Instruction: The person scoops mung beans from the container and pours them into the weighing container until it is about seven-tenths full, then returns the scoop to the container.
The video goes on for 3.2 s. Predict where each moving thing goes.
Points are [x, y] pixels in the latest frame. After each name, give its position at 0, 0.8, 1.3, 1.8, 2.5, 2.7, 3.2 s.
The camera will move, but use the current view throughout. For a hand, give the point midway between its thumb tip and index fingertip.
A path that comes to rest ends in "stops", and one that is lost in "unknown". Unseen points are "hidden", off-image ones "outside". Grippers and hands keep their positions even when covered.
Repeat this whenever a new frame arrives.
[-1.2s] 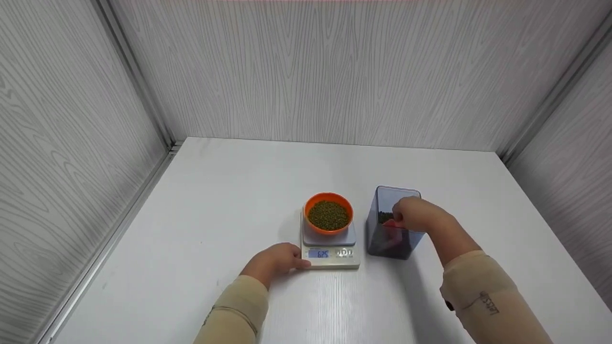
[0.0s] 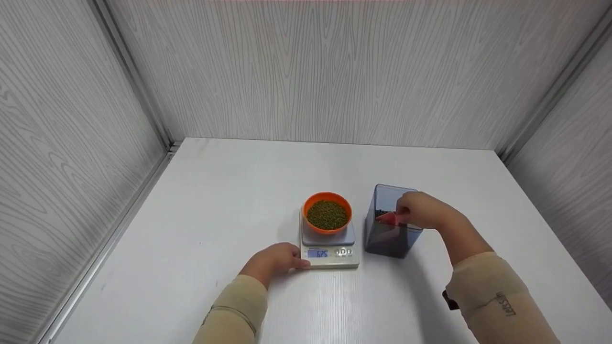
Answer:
red plastic scoop: [387, 220] [394, 216] [398, 215] [404, 214] [407, 205] [402, 200] [373, 197]
right hand: [394, 215] [405, 211] [410, 210] [420, 207] [423, 200] [418, 196] [389, 193]

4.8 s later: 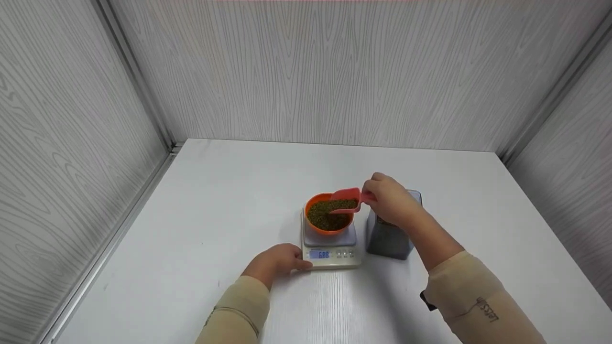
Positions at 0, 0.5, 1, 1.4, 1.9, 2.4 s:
red plastic scoop: [346, 201] [355, 199] [353, 196] [357, 192] [396, 188] [394, 213]
right hand: [360, 195] [367, 192] [366, 188] [372, 185] [414, 181] [406, 202]

